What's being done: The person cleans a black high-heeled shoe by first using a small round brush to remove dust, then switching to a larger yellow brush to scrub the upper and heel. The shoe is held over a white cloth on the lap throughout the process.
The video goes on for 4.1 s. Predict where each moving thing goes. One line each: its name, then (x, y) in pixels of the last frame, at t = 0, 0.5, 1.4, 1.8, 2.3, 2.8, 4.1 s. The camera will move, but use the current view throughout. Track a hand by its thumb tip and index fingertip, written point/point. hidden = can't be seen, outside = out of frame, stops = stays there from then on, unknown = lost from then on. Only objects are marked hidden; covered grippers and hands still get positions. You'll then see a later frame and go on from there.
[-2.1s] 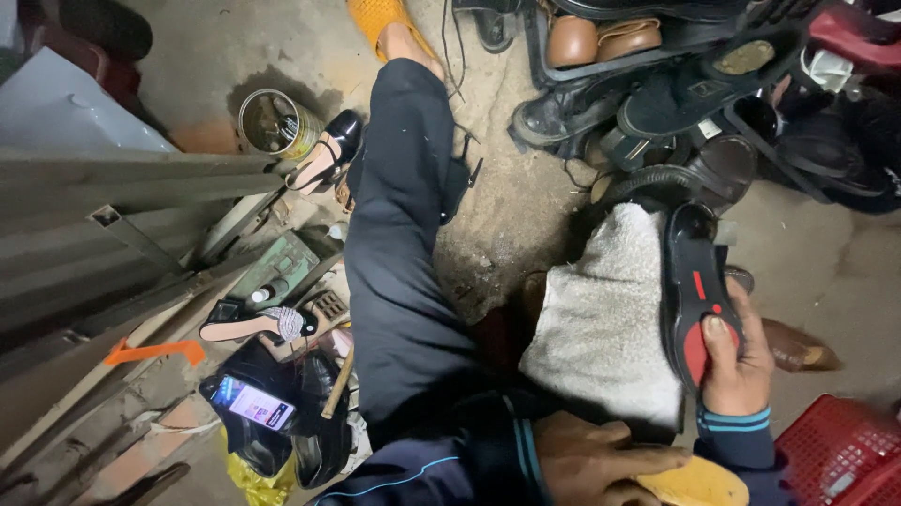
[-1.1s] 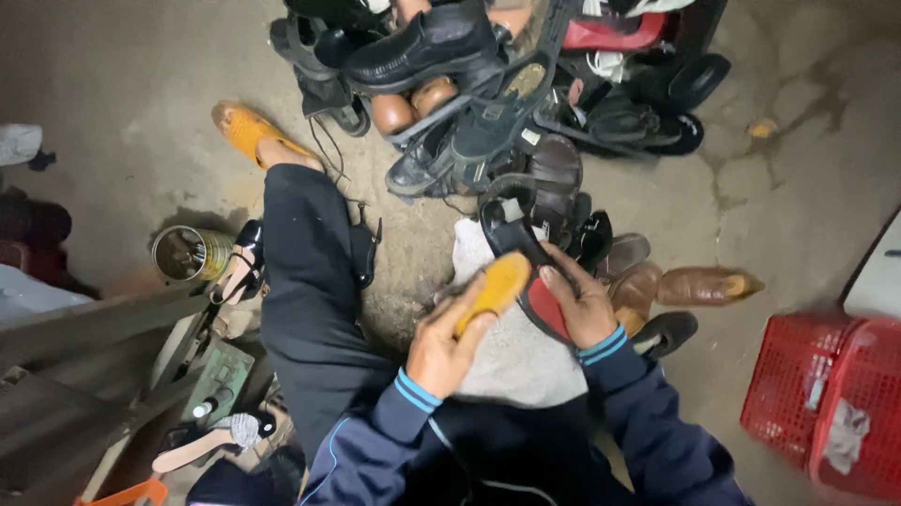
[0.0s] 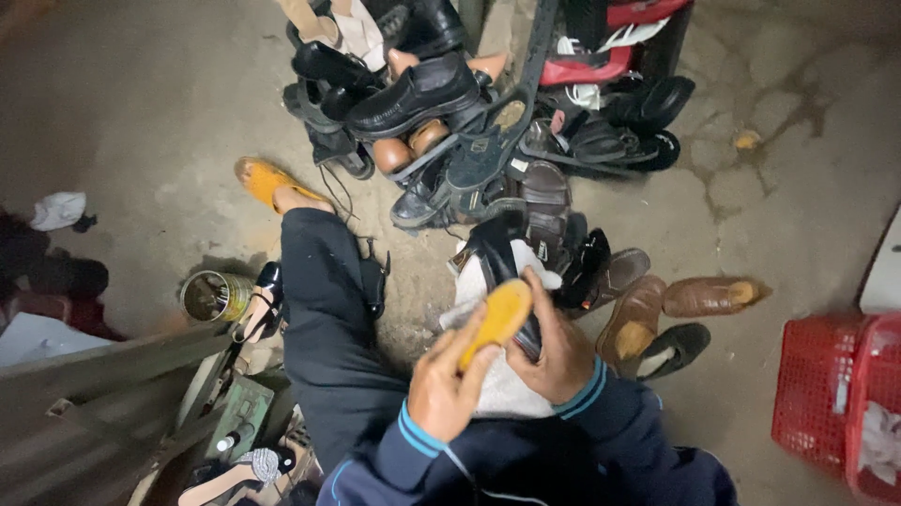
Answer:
black high-heeled shoe with red sole: (503, 274) (507, 303) (505, 312) (503, 297) (526, 266) (520, 275) (513, 286)
yellow oval shoe brush: (494, 322) (459, 273) (485, 293) (452, 263) (510, 332) (491, 338) (462, 366)
left hand: (491, 351)/(482, 307) (458, 300)/(442, 260) (481, 321)/(478, 275) (448, 283)/(438, 248) (501, 359)/(498, 313) (486, 366)/(479, 320) (457, 393)/(450, 349)
right hand: (511, 340)/(530, 272) (495, 353)/(514, 293) (504, 354)/(512, 307) (507, 353)/(513, 302) (578, 277)/(537, 256) (532, 275)/(519, 255) (527, 301)/(514, 265)

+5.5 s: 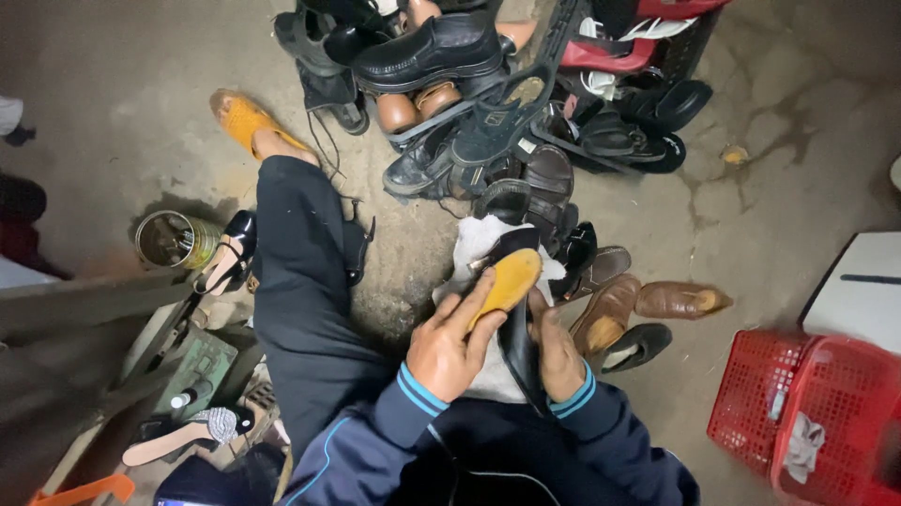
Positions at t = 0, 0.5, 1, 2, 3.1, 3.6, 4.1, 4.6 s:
black high-heeled shoe with red sole: (521, 320) (512, 305) (516, 310) (529, 322) (594, 350) (560, 293) (544, 268) (517, 246)
yellow oval shoe brush: (504, 288) (458, 272) (470, 265) (480, 305) (536, 387) (491, 364) (467, 312) (484, 296)
left hand: (504, 317)/(496, 272) (459, 297)/(446, 261) (470, 287)/(462, 249) (474, 332)/(468, 298) (530, 419)/(520, 363) (487, 394)/(482, 346) (463, 338)/(456, 296) (479, 320)/(474, 278)
right hand: (552, 303)/(526, 282) (501, 318)/(511, 276) (514, 338)/(514, 293) (516, 348)/(535, 292) (559, 373)/(553, 369) (522, 360)/(524, 342) (515, 341)/(520, 315) (509, 337)/(511, 313)

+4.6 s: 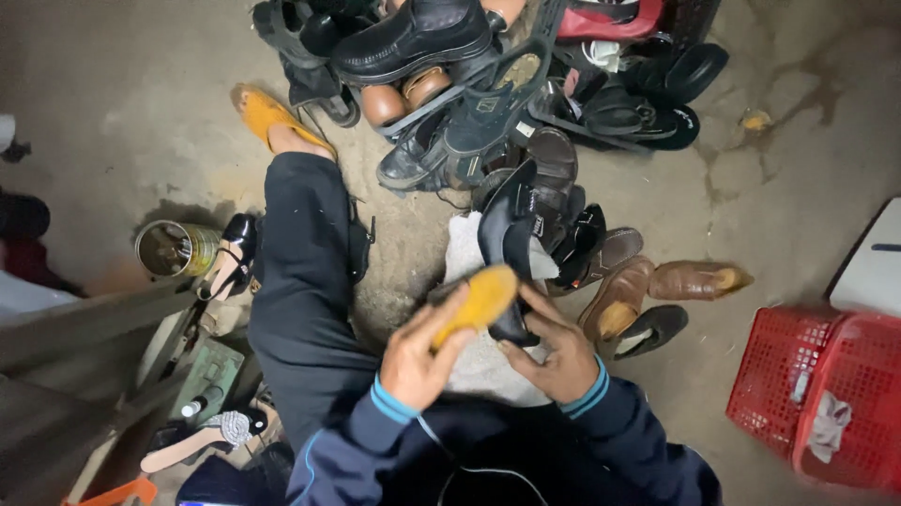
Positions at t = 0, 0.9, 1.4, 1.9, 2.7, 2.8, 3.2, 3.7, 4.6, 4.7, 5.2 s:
black high-heeled shoe with red sole: (510, 246) (505, 259) (523, 279) (529, 309) (522, 316) (521, 315) (528, 325) (535, 322) (519, 332) (524, 324) (542, 308)
yellow oval shoe brush: (474, 306) (493, 312) (485, 284) (458, 262) (452, 267) (471, 291) (455, 311) (445, 266) (474, 294) (449, 268) (448, 264)
left hand: (470, 332)/(462, 288) (479, 341)/(477, 298) (473, 319)/(465, 272) (453, 292)/(441, 252) (448, 295)/(436, 252) (464, 321)/(460, 276) (451, 340)/(442, 296) (444, 289)/(430, 251) (458, 315)/(455, 266) (442, 293)/(434, 253) (443, 287)/(434, 253)
right hand: (505, 344)/(506, 317) (506, 347)/(531, 352) (514, 347)/(539, 364) (528, 381)/(568, 391) (534, 387)/(566, 384) (532, 388)/(564, 383) (535, 388)/(568, 327) (547, 366)/(572, 308) (520, 377)/(550, 324) (531, 376)/(563, 315) (578, 343)/(582, 290)

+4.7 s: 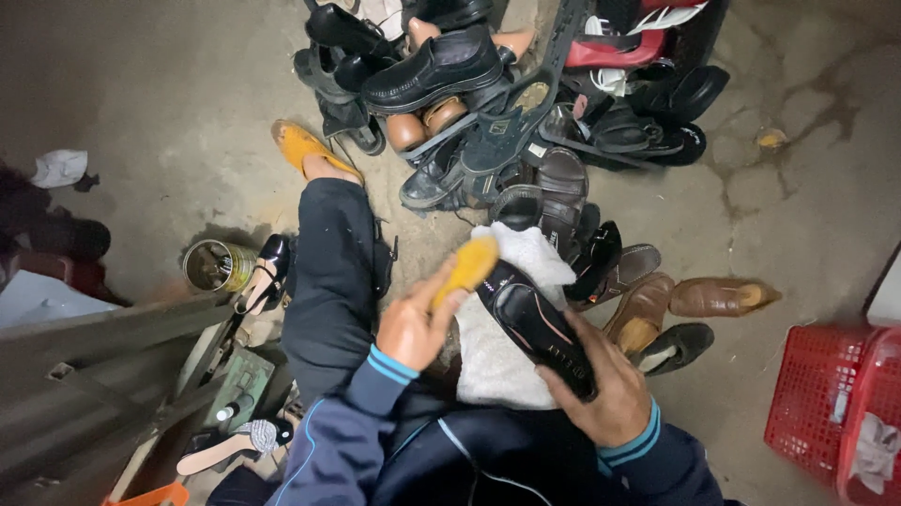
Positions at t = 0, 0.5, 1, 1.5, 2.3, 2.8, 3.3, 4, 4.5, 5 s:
black high-heeled shoe with red sole: (535, 323) (552, 308) (562, 294) (567, 299) (578, 312) (579, 305) (567, 299) (557, 300) (550, 310) (541, 318)
yellow oval shoe brush: (465, 273) (464, 271) (537, 342) (514, 311) (481, 299) (492, 301) (491, 289) (525, 339) (569, 374) (585, 382)
left hand: (458, 296)/(450, 259) (460, 291)/(451, 261) (531, 371)/(526, 324) (511, 343)/(498, 294) (475, 325)/(470, 288) (490, 322)/(486, 279) (489, 319)/(473, 278) (518, 369)/(513, 321) (554, 408)/(556, 357) (573, 418)/(571, 360)
right hand: (544, 373)/(571, 313) (587, 340)/(590, 290) (625, 297)/(590, 280) (644, 306)/(582, 292) (662, 294)/(606, 290) (660, 298)/(603, 298) (653, 297)/(586, 296) (663, 324)/(579, 296) (678, 335)/(568, 316) (669, 320)/(563, 317)

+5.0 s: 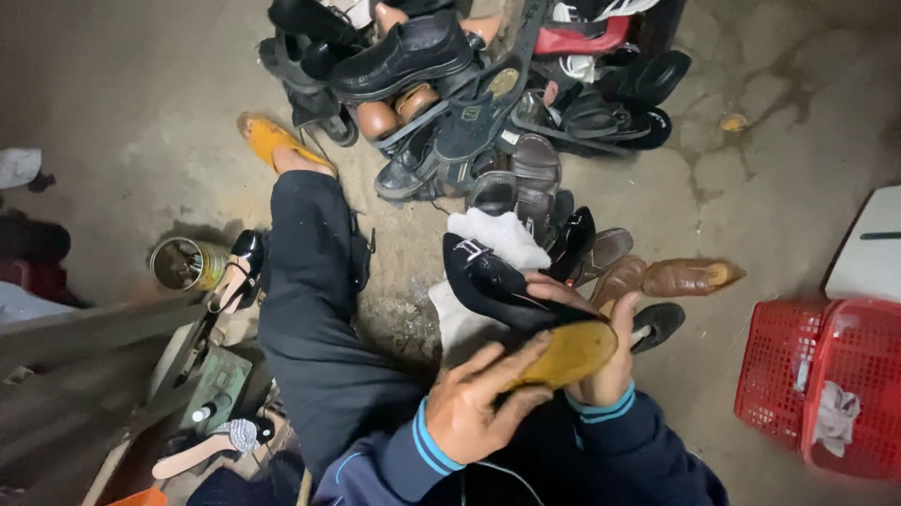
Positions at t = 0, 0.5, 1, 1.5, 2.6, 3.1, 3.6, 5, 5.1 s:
black high-heeled shoe with red sole: (514, 298) (542, 289) (544, 290) (548, 290) (540, 272) (538, 256) (545, 259) (536, 271) (523, 264)
yellow oval shoe brush: (558, 357) (471, 291) (443, 277) (480, 298) (229, 324) (232, 344) (234, 328) (500, 282) (534, 315)
left hand: (546, 393)/(543, 337) (468, 324)/(459, 282) (440, 299)/(431, 267) (477, 328)/(471, 289) (232, 349)/(215, 328) (228, 360)/(216, 342) (239, 349)/(219, 337) (496, 314)/(483, 267) (521, 349)/(520, 298)
right hand: (636, 294)/(535, 296) (619, 272)/(561, 289) (619, 271)/(572, 285) (623, 273)/(577, 281) (606, 278)/(582, 249) (609, 237)/(585, 240) (617, 249)/(589, 255) (596, 281)/(567, 304) (592, 278)/(566, 286)

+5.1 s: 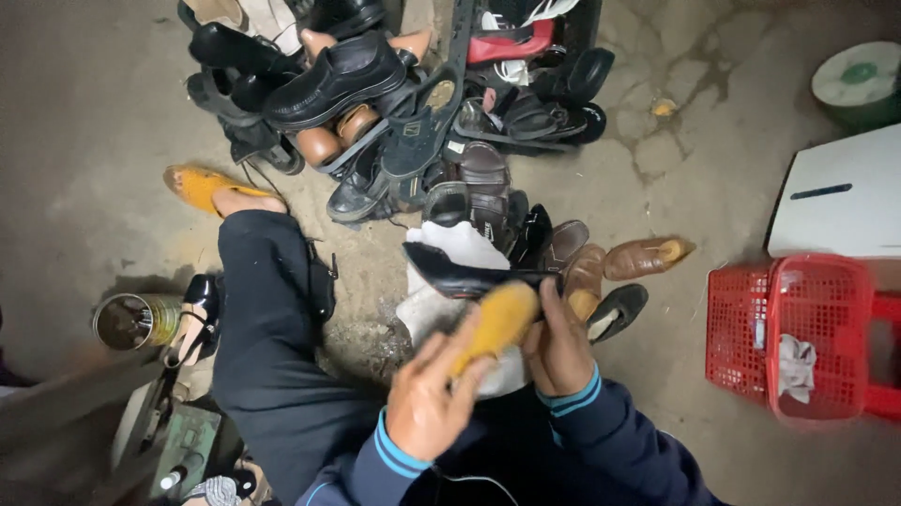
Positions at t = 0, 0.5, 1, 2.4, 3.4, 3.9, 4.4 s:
black high-heeled shoe with red sole: (479, 277) (480, 283) (471, 294) (500, 300) (498, 312) (478, 329) (468, 321)
yellow oval shoe brush: (493, 327) (452, 324) (461, 331) (456, 353) (447, 358) (463, 368) (441, 364)
left hand: (485, 363)/(478, 312) (446, 357)/(433, 316) (458, 362)/(449, 326) (454, 382)/(435, 343) (444, 387)/(428, 345) (461, 400)/(441, 352) (439, 406)/(410, 349)
right hand: (546, 281)/(523, 292) (539, 263)/(500, 264) (518, 272)/(496, 292) (571, 270)/(534, 272) (565, 280)/(521, 278) (520, 294)/(465, 315) (482, 299)/(452, 324)

